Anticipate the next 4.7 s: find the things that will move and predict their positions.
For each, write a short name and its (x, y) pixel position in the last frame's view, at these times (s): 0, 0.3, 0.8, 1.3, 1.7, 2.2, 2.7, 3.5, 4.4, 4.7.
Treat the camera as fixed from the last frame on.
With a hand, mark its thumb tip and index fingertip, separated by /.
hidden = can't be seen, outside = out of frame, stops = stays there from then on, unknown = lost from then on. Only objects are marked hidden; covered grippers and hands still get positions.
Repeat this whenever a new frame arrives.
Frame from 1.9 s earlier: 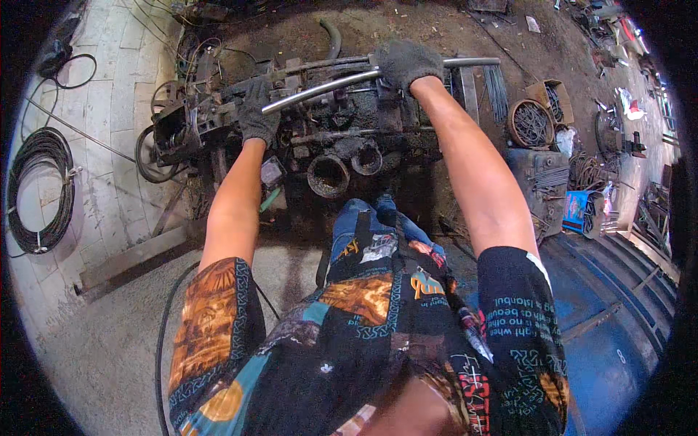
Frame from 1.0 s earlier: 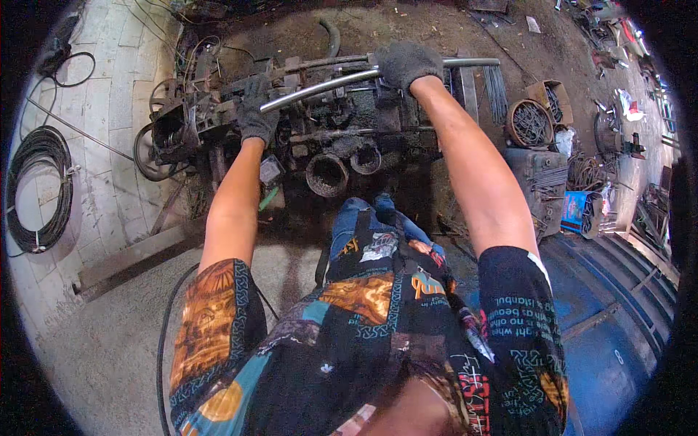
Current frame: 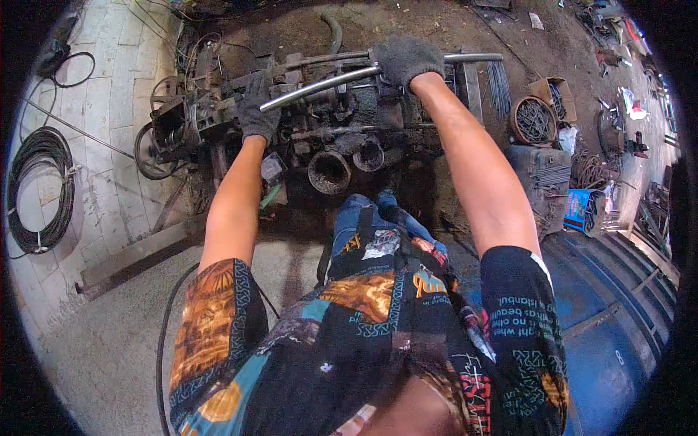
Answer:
left hand: (274, 95)/(265, 78) (274, 95)/(265, 78) (275, 97)/(265, 79) (274, 96)/(264, 78) (274, 97)/(265, 78) (274, 95)/(265, 77) (276, 96)/(265, 79) (273, 92)/(263, 78) (271, 160)/(257, 158) (281, 188)/(274, 193)

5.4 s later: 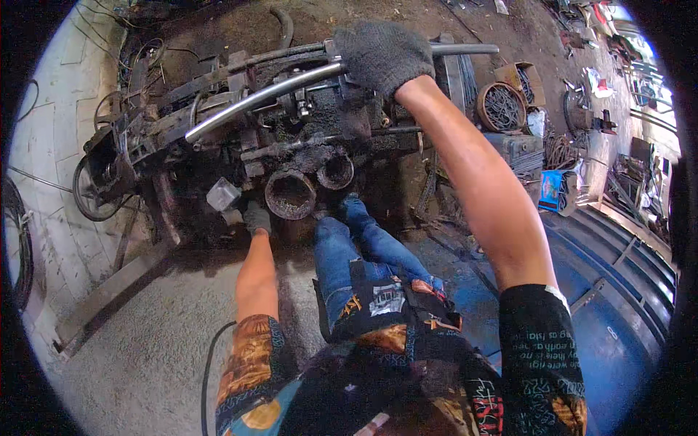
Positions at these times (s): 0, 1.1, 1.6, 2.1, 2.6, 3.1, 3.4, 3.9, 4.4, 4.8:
thin metal rod: hidden (408, 125) (437, 159) (421, 184) (213, 182) (134, 155) (135, 165) (138, 162) (121, 183) (128, 179)
dark metal pulley wheel: (100, 187) (100, 187) (100, 187) (97, 179) (112, 164) (111, 166) (113, 161) stops
left hand: (259, 209)/(255, 208) (230, 188)/(224, 182) (147, 175)/(140, 162) (82, 185)/(77, 174) (100, 184)/(91, 174) (102, 174)/(89, 163) (101, 158)/(95, 147) stops
right hand: (339, 47)/(353, 43) (419, 153)/(425, 151) (432, 198)/(434, 193) (391, 214)/(389, 213) (221, 220)/(221, 205) (150, 188)/(152, 167) (141, 197)/(148, 178) (148, 199)/(152, 182) (125, 210)/(134, 193) (130, 198)/(140, 184)

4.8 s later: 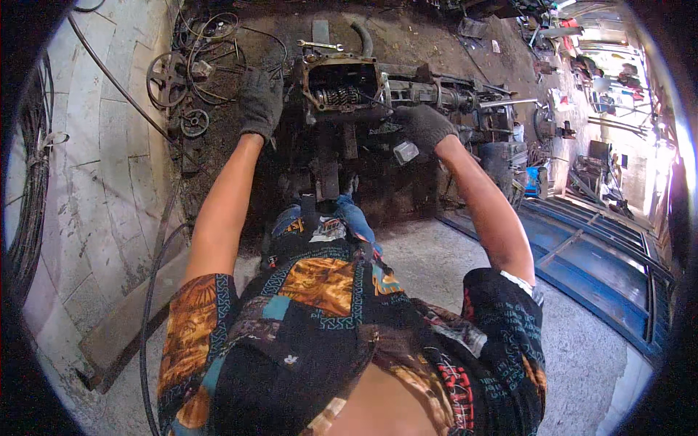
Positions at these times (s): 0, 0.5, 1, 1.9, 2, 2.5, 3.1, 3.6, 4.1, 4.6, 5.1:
thin metal rod: (382, 111) (385, 102) (394, 99) (393, 88) (392, 88) (393, 88) (388, 89) (392, 94) (395, 86) stops
dark metal pulley wheel: (265, 104) (260, 107) (257, 114) stops
right hand: (395, 126)/(395, 119) (414, 120)/(402, 109) (424, 111)/(408, 102) (419, 88)/(408, 81) (422, 87)/(410, 82) (421, 84)/(406, 80) (416, 90)/(404, 87) (422, 100)/(413, 93) (421, 83)/(404, 79) stops

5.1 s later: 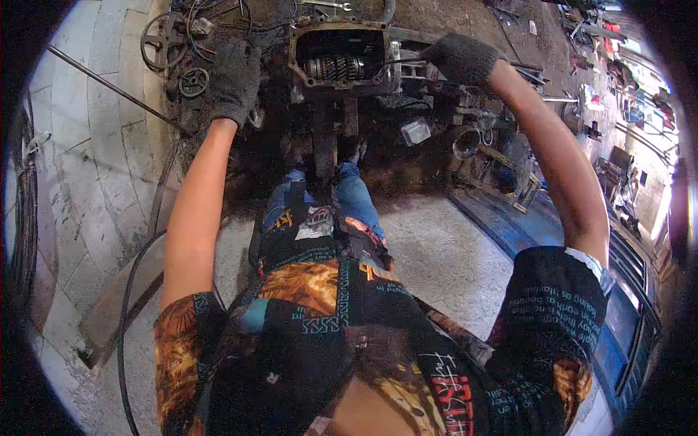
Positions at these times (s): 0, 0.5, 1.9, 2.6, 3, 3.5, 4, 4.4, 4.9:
long shiny steel bar: (551, 99) (551, 99) (551, 99) (551, 99) (541, 98) stops
thin metal rod: (406, 60) (459, 72) (522, 126) hidden hidden hidden hidden hidden (534, 157)
green-handled lever: hidden hidden hidden hidden hidden (372, 140) (374, 144) (400, 156) (407, 153)
dark metal pulley wheel: (243, 84) (248, 79) (266, 91) stops
left hand: (256, 54)/(245, 39) (257, 50)/(246, 42) (360, 128)/(352, 105) (332, 154)/(309, 145) (374, 155)/(365, 144) (366, 138)/(372, 129) (363, 147)/(361, 140) (407, 150)/(396, 147) (418, 151)/(396, 147)
right hand: (442, 60)/(426, 54) (461, 123)/(464, 111) (510, 130)/(512, 126) (534, 128)/(542, 122) (537, 97)/(540, 83) (533, 90)/(529, 77) (529, 94)/(524, 82) (525, 93)/(521, 79) (535, 96)/(534, 80)

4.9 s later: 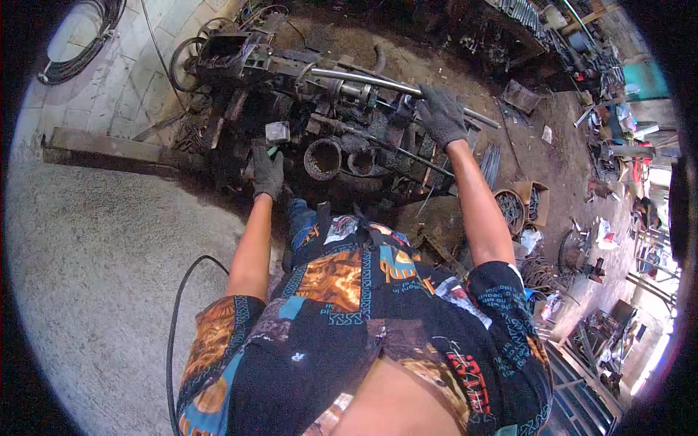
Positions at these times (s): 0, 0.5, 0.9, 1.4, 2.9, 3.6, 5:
right hand: (421, 105)/(424, 89) (431, 106)/(434, 90) (421, 102)/(421, 89) (413, 101)/(410, 88) stops

